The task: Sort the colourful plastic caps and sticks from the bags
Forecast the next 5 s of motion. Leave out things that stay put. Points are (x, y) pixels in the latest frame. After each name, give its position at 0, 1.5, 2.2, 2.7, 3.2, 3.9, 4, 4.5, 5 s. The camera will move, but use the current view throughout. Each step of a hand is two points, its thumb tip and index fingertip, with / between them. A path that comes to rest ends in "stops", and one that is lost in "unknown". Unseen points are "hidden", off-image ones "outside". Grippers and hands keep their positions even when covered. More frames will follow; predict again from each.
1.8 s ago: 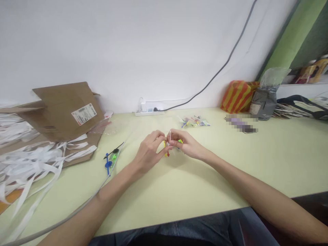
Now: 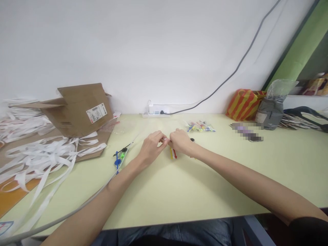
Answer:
white plastic cap: (165, 140) (181, 152) stops
black plastic stick: (123, 150) (123, 150) (123, 150) (123, 150) (125, 143) (127, 134) (123, 129) (153, 133) (183, 130)
black plastic cap: (125, 150) (125, 150) (125, 150) (125, 150) (124, 144) (123, 137) (120, 133) (150, 140) hidden
left hand: (166, 140)/(166, 143) (173, 144)/(174, 138) (172, 144)/(175, 138) (169, 143)/(173, 138) (132, 137)/(134, 136) (128, 136)/(126, 138) (126, 132)/(126, 134) (155, 133)/(158, 135) (180, 137)/(187, 129)
right hand: (170, 141)/(173, 143) (183, 151)/(180, 152) (182, 149)/(178, 152) (181, 149)/(175, 152) (183, 146)/(178, 149) (181, 146)/(176, 150) (181, 147)/(176, 150) (175, 146)/(169, 143) (181, 139)/(179, 138)

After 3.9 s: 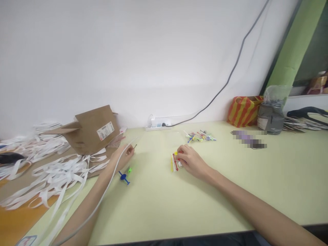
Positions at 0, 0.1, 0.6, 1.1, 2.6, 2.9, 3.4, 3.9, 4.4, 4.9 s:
black plastic stick: (132, 150) (128, 145) (154, 149) (179, 146) (186, 150) (186, 147) (184, 152) (185, 151) (181, 156) (175, 163)
black plastic cap: (128, 152) (126, 149) (152, 155) hidden (168, 152) (167, 152) (168, 150) (169, 153) stops
left hand: (133, 151)/(132, 153) (131, 147)/(131, 149) (156, 148)/(158, 150) (177, 151)/(183, 143) (172, 154)/(171, 152) (171, 154)/(168, 152) (168, 153)/(170, 150) (169, 156)/(171, 153) (169, 157)/(170, 154) (168, 156)/(169, 151)
right hand: (181, 159)/(176, 163) (181, 159)/(176, 163) (173, 160)/(168, 158) (178, 154)/(176, 153) (185, 146)/(188, 147) (186, 144)/(189, 147) (184, 147)/(185, 153) (185, 147)/(186, 152) (180, 149)/(183, 156) (173, 154)/(177, 158)

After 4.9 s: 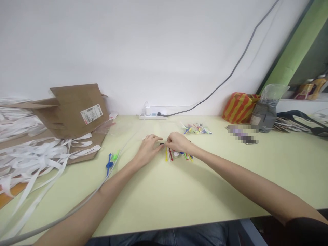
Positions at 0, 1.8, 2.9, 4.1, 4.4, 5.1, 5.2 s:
green plastic stick: (115, 159) hidden (173, 146) (178, 140) (180, 149) (170, 150) (170, 152)
green plastic cap: (115, 157) hidden hidden (173, 148) (169, 145) (160, 137) (160, 138)
left hand: (163, 145)/(164, 141) (145, 136)/(147, 136) (172, 150)/(177, 144) (176, 151)/(174, 149) (171, 152)/(170, 155) (163, 140)/(162, 137) (162, 140)/(162, 136)
right hand: (168, 144)/(173, 148) (133, 155)/(134, 157) (171, 151)/(178, 142) (178, 144)/(177, 149) (178, 145)/(181, 151) (170, 142)/(175, 147) (169, 142)/(173, 147)

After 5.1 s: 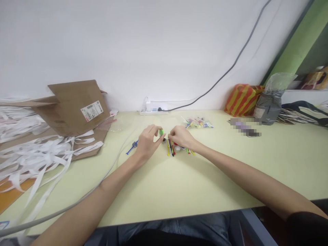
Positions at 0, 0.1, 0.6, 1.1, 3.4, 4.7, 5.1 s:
green plastic cap: (161, 132) (161, 132) (165, 135) (164, 137) (164, 145) stops
blue plastic stick: (132, 147) (132, 147) (132, 147) (132, 147) (128, 138) (174, 137) (177, 137)
blue plastic cap: (135, 144) (135, 144) (135, 144) (135, 144) (133, 134) (173, 140) (173, 140)
left hand: (164, 134)/(163, 132) (163, 134)/(163, 131) (167, 138)/(165, 135) (166, 138)/(168, 135) (159, 142)/(164, 136) (172, 144)/(174, 141) (174, 145)/(177, 138)
right hand: (171, 136)/(176, 142) (170, 136)/(174, 141) (172, 139)/(177, 146) (177, 138)/(180, 144) (137, 135)/(133, 137) (174, 144)/(176, 138) (175, 142)/(177, 137)

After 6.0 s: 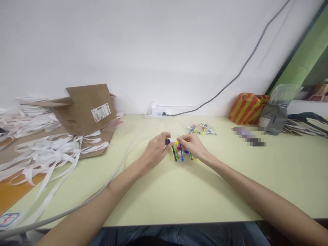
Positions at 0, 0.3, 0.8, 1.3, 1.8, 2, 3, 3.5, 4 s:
blue plastic cap: (168, 141) (164, 138) (169, 148) (167, 152) stops
left hand: (172, 143)/(170, 139) (164, 140)/(166, 137) (172, 151)/(172, 150) (169, 155)/(165, 155) (171, 146)/(164, 152) (168, 143)/(166, 147) (161, 141)/(169, 139) (159, 140)/(166, 139) (161, 140)/(168, 135)
right hand: (177, 137)/(184, 148) (172, 142)/(178, 146) (191, 140)/(199, 148) (190, 140)/(197, 147) (192, 137)/(197, 145) (197, 134)/(193, 131) (204, 133)/(202, 133) (204, 132)/(201, 131) (200, 135)/(197, 134)

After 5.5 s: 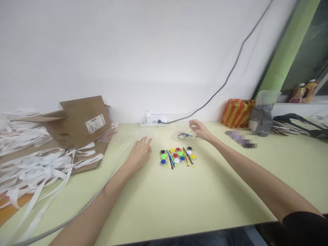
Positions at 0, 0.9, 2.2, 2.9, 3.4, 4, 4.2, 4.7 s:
clear plastic bag: (182, 135) (172, 137) (176, 137) (171, 140) (157, 134) (150, 138) (144, 134) (142, 136)
bunch of small colourful sticks: (183, 135) (175, 138) (174, 137) (172, 140) stops
left hand: (149, 147)/(152, 140) (161, 138)/(165, 133) (167, 145)/(167, 147) (169, 150)/(167, 138) (148, 139)/(155, 145) (139, 140)/(140, 140) (139, 142)/(137, 135) (150, 150)/(150, 144)
right hand: (193, 129)/(190, 128) (173, 136)/(170, 137) (184, 140)/(184, 132) (178, 139)/(177, 130) (154, 127)/(157, 125) (152, 128)/(153, 129) (148, 127)/(151, 126) (170, 137)/(169, 135)

